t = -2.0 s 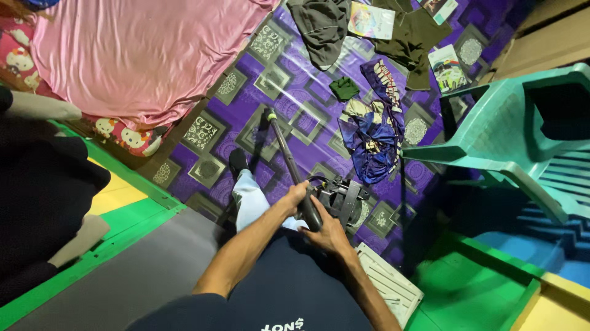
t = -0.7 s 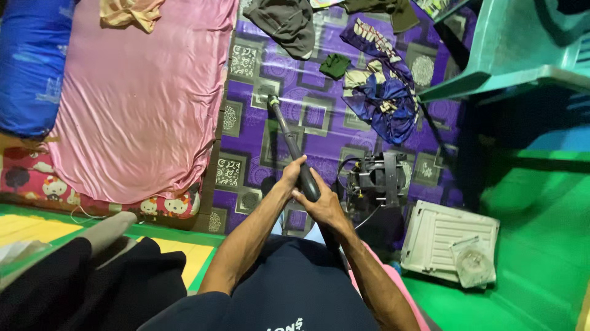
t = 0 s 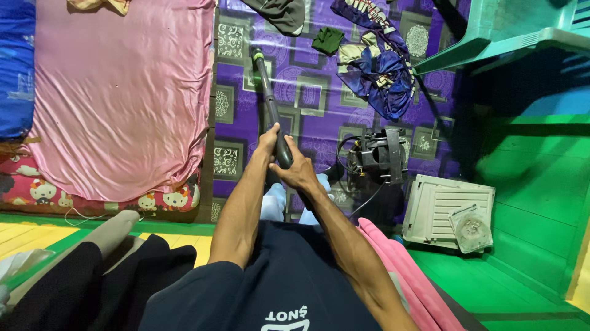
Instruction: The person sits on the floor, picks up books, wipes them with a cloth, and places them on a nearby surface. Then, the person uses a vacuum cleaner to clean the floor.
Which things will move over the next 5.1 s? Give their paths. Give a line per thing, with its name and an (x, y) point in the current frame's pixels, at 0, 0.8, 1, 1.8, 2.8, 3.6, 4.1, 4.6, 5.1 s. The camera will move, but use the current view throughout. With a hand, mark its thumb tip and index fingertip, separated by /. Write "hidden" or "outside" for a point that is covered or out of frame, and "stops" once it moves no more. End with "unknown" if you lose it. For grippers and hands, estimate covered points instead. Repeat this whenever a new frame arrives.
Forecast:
dark gray stick vacuum cleaner with a green tip: (272, 109) (317, 172) (323, 177) (267, 103) (283, 119) (301, 154) (267, 115) (246, 91) (263, 111)
left hand: (278, 123)/(287, 134) (334, 182)/(322, 179) (342, 192)/(327, 186) (288, 120)/(287, 122) (299, 128)/(297, 134) (326, 162)/(311, 164) (286, 122)/(284, 125) (265, 112)/(273, 116) (280, 127)/(288, 132)
right hand: (271, 167)/(289, 134) (342, 242)/(349, 200) (349, 247)/(355, 208) (288, 161)/(293, 127) (307, 177)/(310, 139) (333, 215)/(332, 175) (294, 169)/(292, 131) (268, 144)/(268, 109) (295, 163)/(287, 128)

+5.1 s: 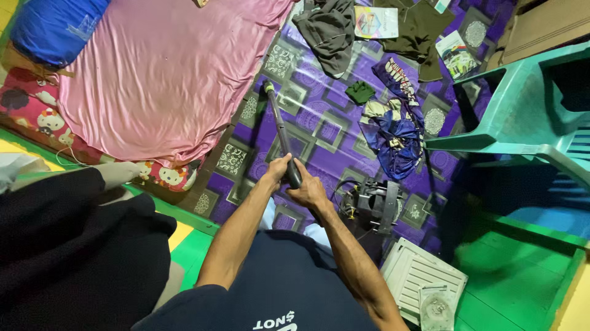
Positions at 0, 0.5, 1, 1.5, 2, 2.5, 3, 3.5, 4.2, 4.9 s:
dark gray stick vacuum cleaner with a green tip: (282, 133) (310, 178) (338, 213) (334, 206) (304, 168) (294, 149) (308, 186) (331, 227) (300, 191) (274, 153)
left hand: (289, 153)/(294, 161) (320, 188)/(321, 195) (354, 225)/(344, 220) (347, 217)/(330, 211) (313, 178)/(311, 175) (306, 164)/(303, 164) (319, 191)/(314, 192) (346, 233)/(338, 230) (312, 194)/(308, 195) (289, 170)/(292, 173)
right hand: (289, 191)/(297, 158) (326, 241)/(329, 204) (359, 283)/(368, 246) (351, 273)/(359, 239) (322, 226)/(326, 193) (312, 207)/(315, 173) (328, 247)/(333, 209) (360, 300)/(362, 259) (324, 256)/(325, 217) (297, 211)/(293, 178)

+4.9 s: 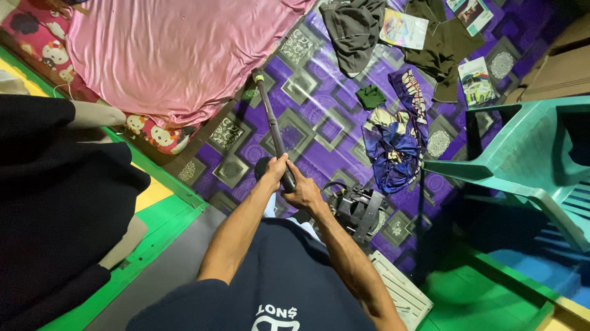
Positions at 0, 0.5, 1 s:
dark gray stick vacuum cleaner with a green tip: (275, 131) (292, 157) (320, 213)
left hand: (286, 153)/(288, 158) (299, 171)/(291, 170) (333, 229)/(312, 219)
right hand: (284, 194)/(289, 159) (296, 225)/(309, 186) (332, 293)/(345, 251)

